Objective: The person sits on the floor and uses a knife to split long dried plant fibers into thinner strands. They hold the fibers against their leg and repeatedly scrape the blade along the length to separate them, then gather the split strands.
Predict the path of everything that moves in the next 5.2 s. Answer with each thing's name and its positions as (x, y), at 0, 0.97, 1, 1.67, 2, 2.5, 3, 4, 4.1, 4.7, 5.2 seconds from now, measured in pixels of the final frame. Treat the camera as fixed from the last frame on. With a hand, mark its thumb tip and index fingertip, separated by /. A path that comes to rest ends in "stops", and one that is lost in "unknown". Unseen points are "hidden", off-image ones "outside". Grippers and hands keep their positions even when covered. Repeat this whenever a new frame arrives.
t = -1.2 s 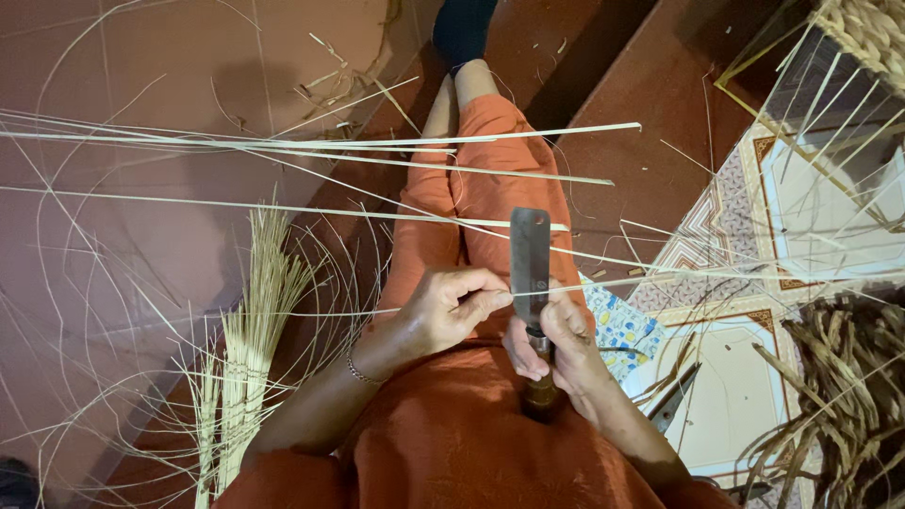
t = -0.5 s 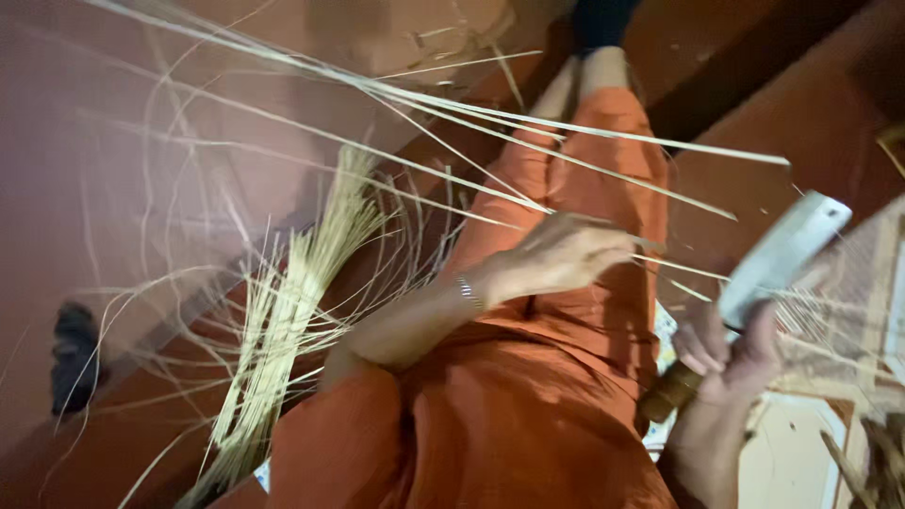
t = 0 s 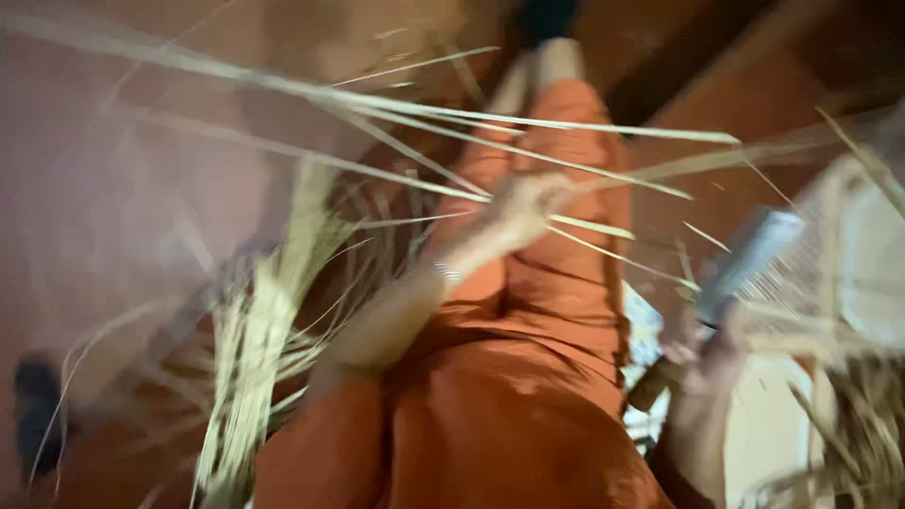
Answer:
cleaver knife with wooden handle: (714, 300) (640, 405) (640, 405) (640, 405) (640, 405) (640, 405) (640, 405) (640, 405) (640, 405) (640, 405) (647, 423)
large black-handled scissors: (715, 434) (715, 434) outside outside (743, 486) (671, 405) (639, 392) (712, 437) (707, 450) (685, 434) (685, 434)
long thin pale fiber strip: (544, 222) (571, 295) (570, 295) (596, 304) (603, 316) (601, 331) (587, 325) (575, 318) (573, 315) (567, 329) (570, 329)
left hand: (571, 196)/(580, 191) (571, 301)/(574, 295) (571, 302)/(574, 296) (598, 310)/(598, 303) (602, 323)/(614, 315) (601, 332)/(590, 315) (587, 328)/(589, 324) (588, 325)/(590, 320) (586, 321)/(589, 318) (578, 335)/(575, 333) (586, 335)/(583, 330)
right hand: (741, 294)/(697, 270) (641, 463)/(649, 464) (640, 474)/(654, 475) (696, 505)/(683, 486) (647, 473)/(639, 409) (612, 408)/(610, 366) (596, 388)/(594, 369) (665, 422)/(707, 419) (667, 441)/(718, 443) (638, 411)/(645, 407) (617, 419)/(649, 393)

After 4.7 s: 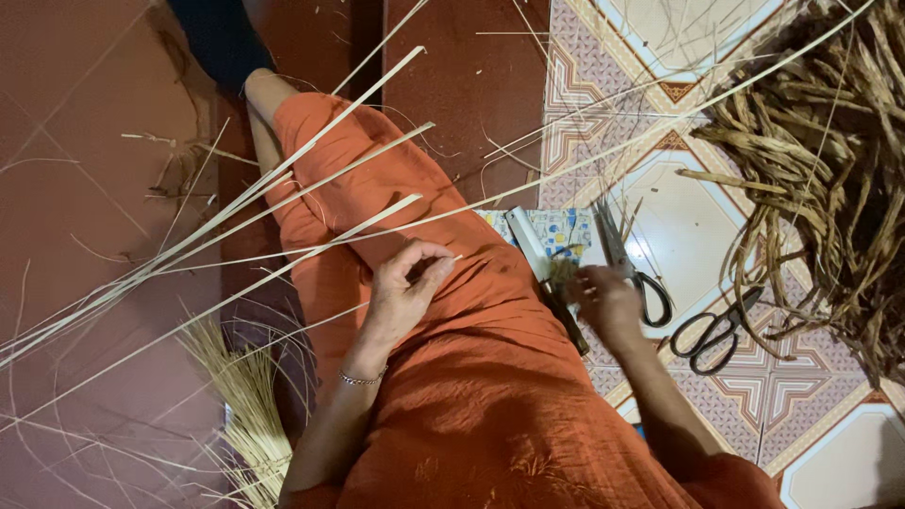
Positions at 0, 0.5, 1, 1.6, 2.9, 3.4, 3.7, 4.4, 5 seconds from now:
cleaver knife with wooden handle: (544, 280) (566, 277) (536, 257) (461, 258) stops
long thin pale fiber strip: (436, 266) (431, 265) (433, 268) (413, 263) (423, 266) stops
left hand: (446, 263)/(446, 262) (446, 260)/(444, 257) (451, 263)/(449, 259) (435, 255)/(428, 252) (446, 261)/(437, 260) stops
right hand: (564, 270)/(569, 262) (558, 290)/(566, 248) (559, 250)/(525, 234) (494, 241)/(451, 239) (501, 244)/(453, 248) (503, 246)/(454, 241) stops

